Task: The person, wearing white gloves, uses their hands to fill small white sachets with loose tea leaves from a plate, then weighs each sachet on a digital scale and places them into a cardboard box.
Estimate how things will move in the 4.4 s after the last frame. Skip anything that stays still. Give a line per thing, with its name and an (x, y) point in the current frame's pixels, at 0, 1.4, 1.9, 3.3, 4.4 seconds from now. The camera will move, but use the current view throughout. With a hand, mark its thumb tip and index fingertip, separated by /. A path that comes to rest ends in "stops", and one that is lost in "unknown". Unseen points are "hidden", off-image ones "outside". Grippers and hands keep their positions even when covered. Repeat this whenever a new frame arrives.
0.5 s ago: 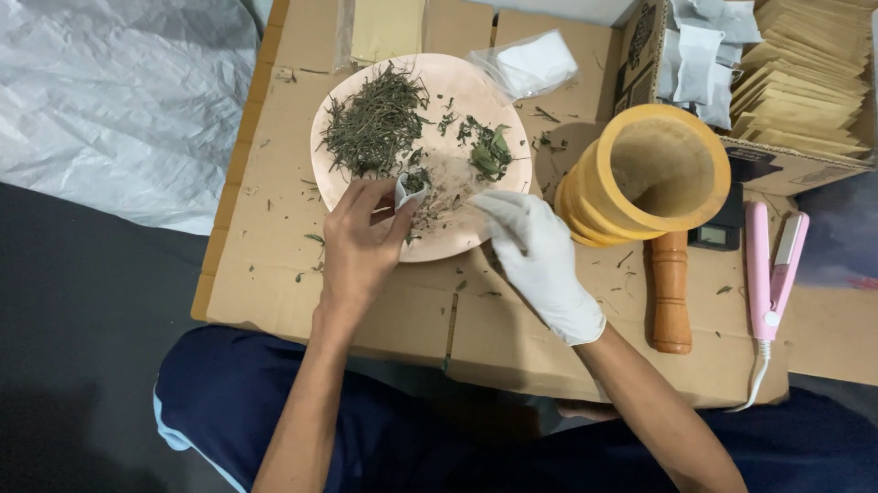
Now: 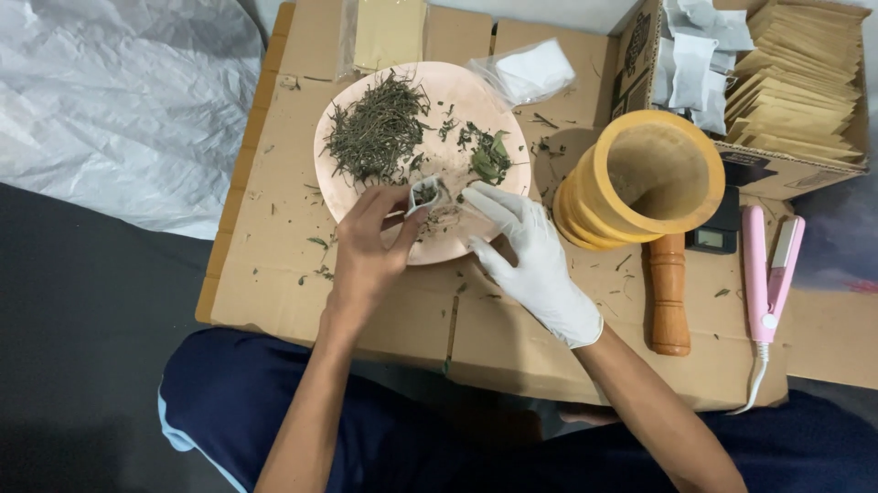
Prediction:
small white tea sachet: (425, 196) (456, 235) (456, 234) (438, 221) (444, 232)
left hand: (422, 214)/(416, 194) (453, 230)/(469, 206) (458, 231)/(472, 207) (440, 211)/(435, 210) (455, 216)/(458, 216)
right hand: (463, 238)/(464, 190) (461, 256)/(454, 229) (464, 245)/(459, 225) (472, 218)/(462, 200) (440, 247)/(422, 219)

